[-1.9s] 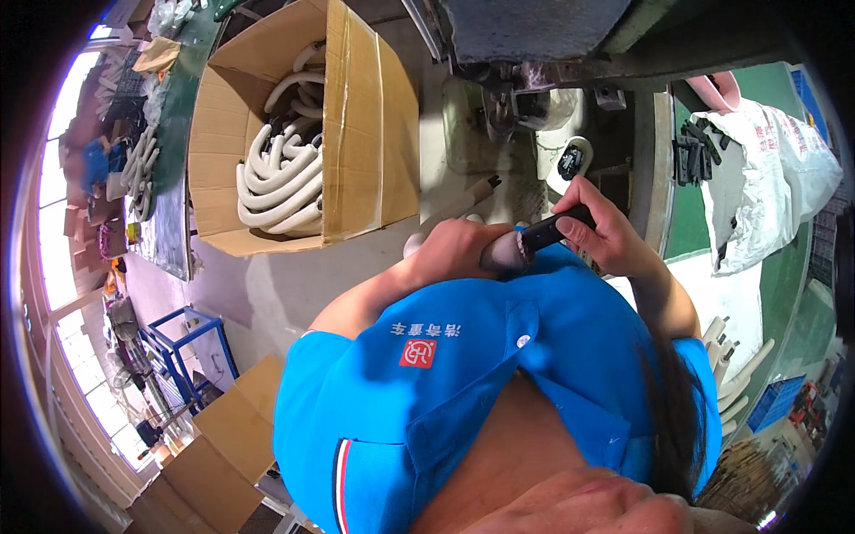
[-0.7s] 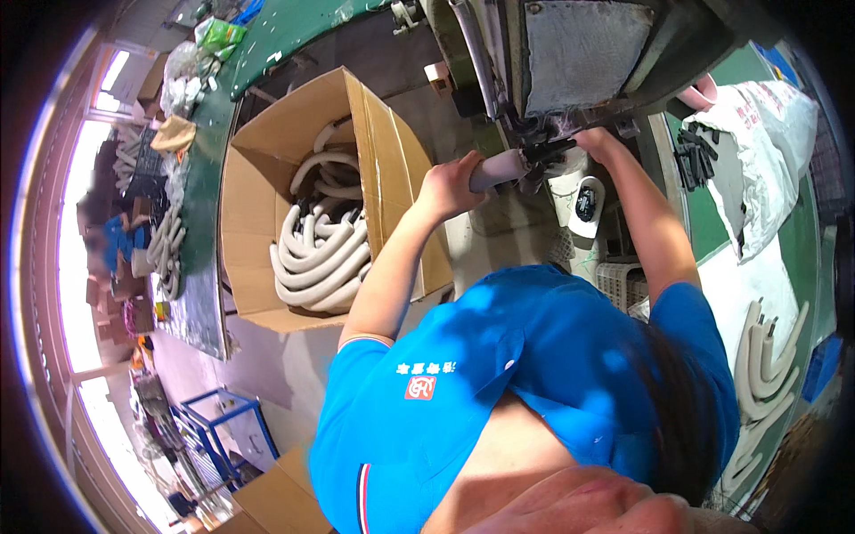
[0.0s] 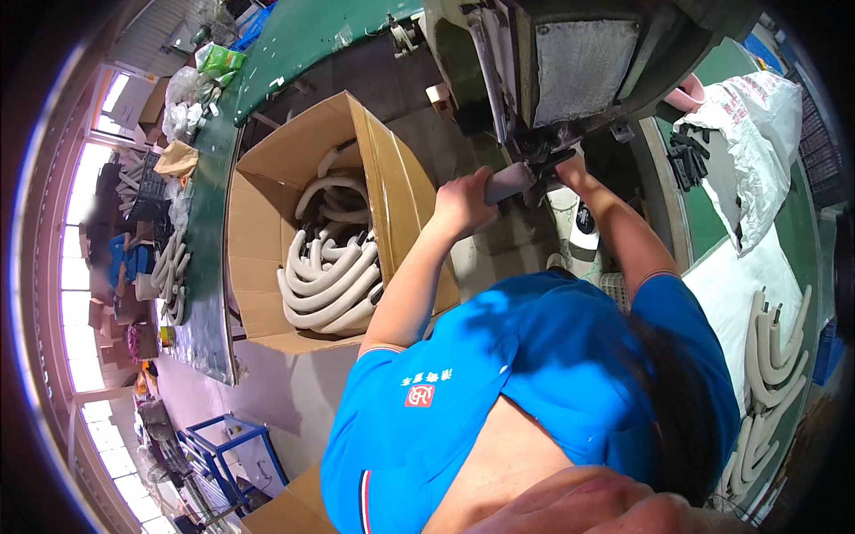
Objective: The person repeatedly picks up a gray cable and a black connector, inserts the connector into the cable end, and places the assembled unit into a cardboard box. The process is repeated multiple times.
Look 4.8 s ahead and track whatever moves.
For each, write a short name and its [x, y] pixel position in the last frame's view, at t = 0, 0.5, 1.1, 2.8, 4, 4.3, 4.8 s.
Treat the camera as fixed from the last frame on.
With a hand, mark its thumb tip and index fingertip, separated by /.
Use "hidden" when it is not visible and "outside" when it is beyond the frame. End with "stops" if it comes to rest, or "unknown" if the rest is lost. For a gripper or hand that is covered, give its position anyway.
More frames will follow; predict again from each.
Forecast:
gray foam-covered curved tube: [505, 183] [478, 205] [263, 265] hidden hidden hidden hidden
gray foam-covered curved tube: hidden hidden hidden [644, 230] [557, 244] [553, 253] [507, 183]
black plastic connector: [550, 162] [540, 192] [233, 253] hidden hidden hidden hidden
black plastic connector: hidden hidden hidden hidden [629, 213] [600, 229] [544, 165]
left hand: [490, 203]/[487, 181] [459, 220]/[466, 192] [269, 297]/[248, 294] [646, 269]/[651, 234] [558, 258]/[550, 233] [552, 271]/[543, 244] [503, 202]/[492, 182]
right hand: [543, 152]/[546, 155] [551, 158]/[546, 155] [550, 157]/[547, 156] [696, 181]/[694, 181] [654, 194]/[642, 203] [620, 203]/[612, 211] [552, 149]/[555, 140]

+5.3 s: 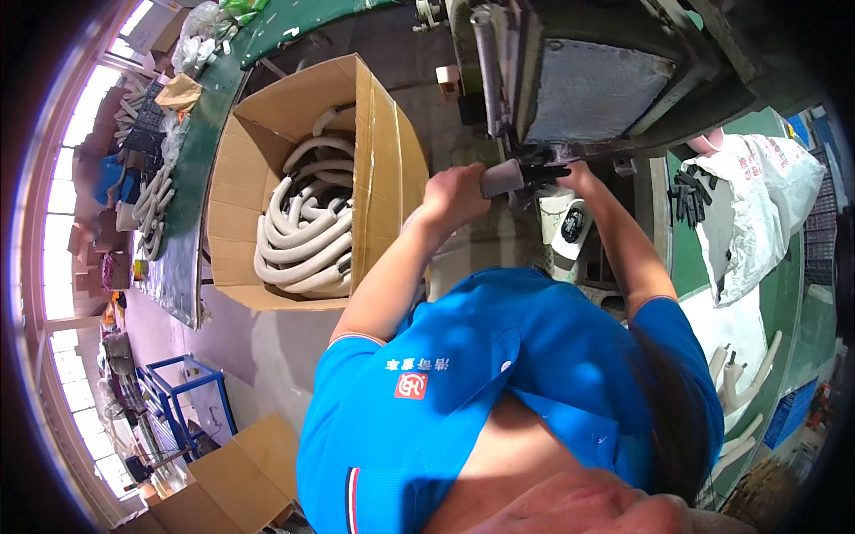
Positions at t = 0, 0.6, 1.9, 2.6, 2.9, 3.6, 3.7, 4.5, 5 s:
gray foam-covered curved tube: [500, 179] [506, 176] [465, 240] [530, 249] [501, 286] [548, 333] [547, 333] [597, 270] [622, 265]
black plastic connector: [544, 172] [555, 165] [514, 222] [583, 229] [418, 162] [582, 339] hidden hidden hidden
black plastic connector: hidden hidden hidden [649, 213] [652, 235] [622, 305] [592, 308] [603, 317] [673, 326]
left hand: [482, 196]/[479, 181] [487, 195]/[483, 176] [463, 257]/[457, 233] [531, 266]/[523, 242] [458, 248]/[446, 231] [529, 339]/[533, 318] [532, 342]/[535, 319] [521, 239]/[510, 220] [616, 304]/[645, 224]
right hand: [546, 153]/[543, 159] [548, 157]/[550, 161] [613, 178]/[613, 183] [654, 226]/[641, 228] [638, 232]/[636, 229] [586, 300]/[584, 313] [562, 305]/[568, 315] [570, 320]/[559, 320] [653, 302]/[642, 285]

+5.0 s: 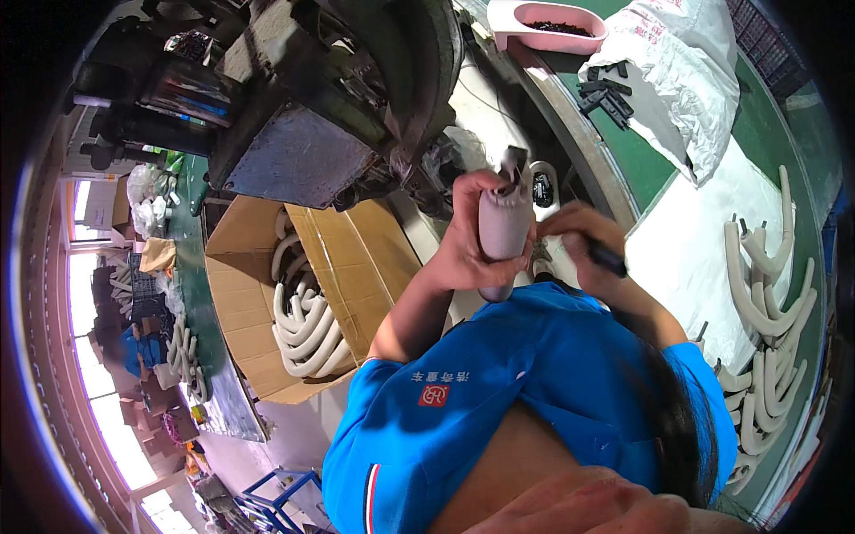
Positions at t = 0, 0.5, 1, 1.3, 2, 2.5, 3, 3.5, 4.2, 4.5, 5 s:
gray foam-covered curved tube: [502, 234] [516, 254] [509, 249] [499, 249] [473, 275] [479, 290] [484, 301] [437, 243] [415, 215] stops
black plastic connector: [604, 256] [568, 279] [563, 269] [588, 189] [523, 231] [527, 220] [514, 263] [455, 195] [452, 174] [457, 161] [447, 165]
left hand: [523, 270]/[500, 182] [536, 290]/[511, 223] [526, 274]/[506, 177] [512, 269]/[503, 240] [482, 296]/[472, 271] [484, 315]/[475, 281] [486, 320]/[480, 294] [442, 267]/[428, 241] [414, 239]/[407, 219] stops
right hand: [561, 247]/[548, 235] [529, 270]/[547, 212] [511, 259]/[532, 235] [548, 201]/[549, 191] [530, 229]/[529, 241] [526, 209]/[526, 220] [507, 241]/[517, 253] [448, 157]/[457, 168] [452, 157]/[451, 156] [464, 159]/[468, 159] [463, 152]/[467, 150]

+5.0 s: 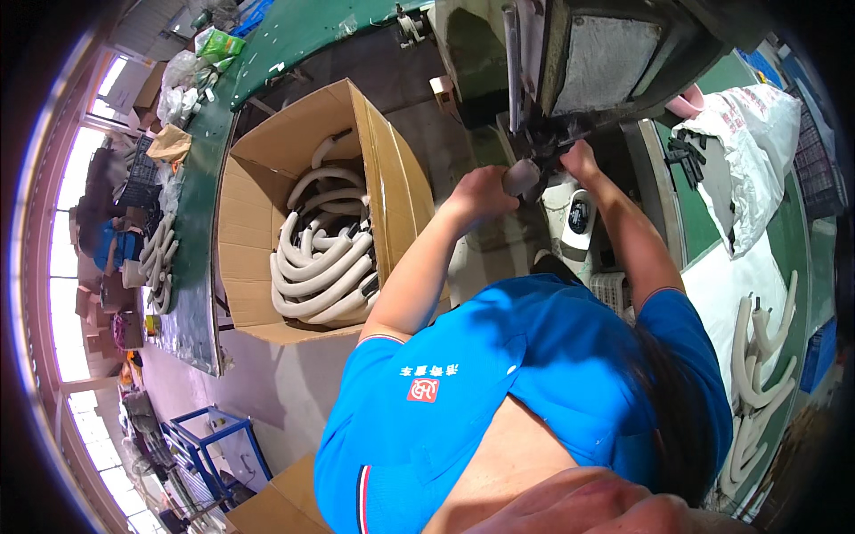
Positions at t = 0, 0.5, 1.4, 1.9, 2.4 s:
gray foam-covered curved tube: [521, 178] [503, 255] [379, 283] [300, 250] [365, 258]
black plastic connector: [554, 152] [559, 239] [396, 207] [328, 243] [414, 220]
left hand: [517, 201]/[511, 181] [490, 279]/[503, 245] [400, 278]/[382, 265] [357, 292]/[325, 281] [405, 287]/[391, 265]
right hand: [561, 150]/[563, 149] [554, 119]/[557, 116] [546, 149]/[547, 148] [555, 150]/[552, 146] [567, 153]/[564, 144]

